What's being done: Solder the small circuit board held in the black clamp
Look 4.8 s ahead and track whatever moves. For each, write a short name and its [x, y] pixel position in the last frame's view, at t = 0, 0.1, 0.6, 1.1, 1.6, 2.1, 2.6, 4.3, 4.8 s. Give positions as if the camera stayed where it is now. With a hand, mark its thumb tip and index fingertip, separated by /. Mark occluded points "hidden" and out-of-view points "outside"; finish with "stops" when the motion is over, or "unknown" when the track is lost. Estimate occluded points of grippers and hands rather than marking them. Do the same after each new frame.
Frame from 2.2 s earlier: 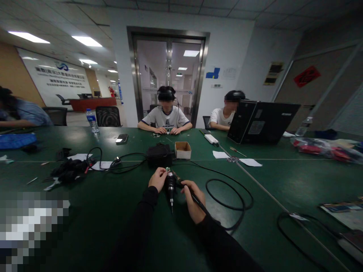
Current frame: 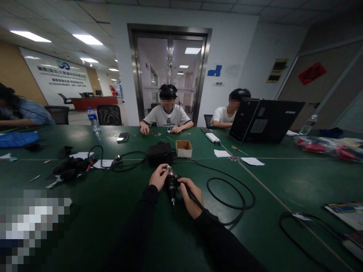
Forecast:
right hand: [182, 184]/[177, 182] [181, 184]/[177, 183] [182, 184]/[178, 182] [183, 183]/[178, 183] [183, 183]/[179, 182] [184, 183]/[180, 182] [186, 181]/[182, 180] stops

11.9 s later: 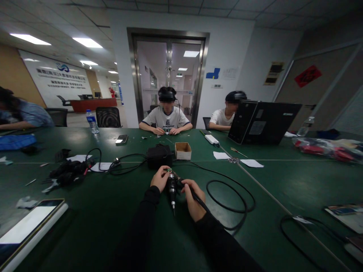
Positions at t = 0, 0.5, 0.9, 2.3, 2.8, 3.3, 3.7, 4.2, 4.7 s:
black clamp with small circuit board: [172, 187] [173, 189] [173, 189] hidden hidden [92, 247] [153, 200] [174, 185] [173, 186]
left hand: [168, 173]/[170, 170] [174, 176]/[169, 174] [176, 194]/[171, 180] unknown

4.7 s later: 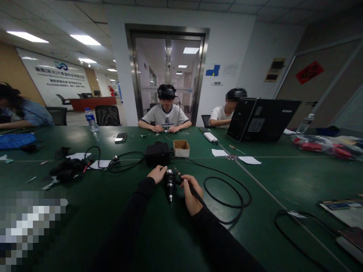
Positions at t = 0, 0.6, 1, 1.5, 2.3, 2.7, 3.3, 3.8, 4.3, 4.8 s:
right hand: [184, 180]/[181, 178] [182, 181]/[177, 181] [179, 183]/[174, 182] [179, 183]/[174, 183] [180, 183]/[175, 183] [181, 182]/[176, 182] [181, 182]/[176, 183] [182, 182]/[177, 182] [183, 181]/[179, 181] [184, 180]/[180, 180]

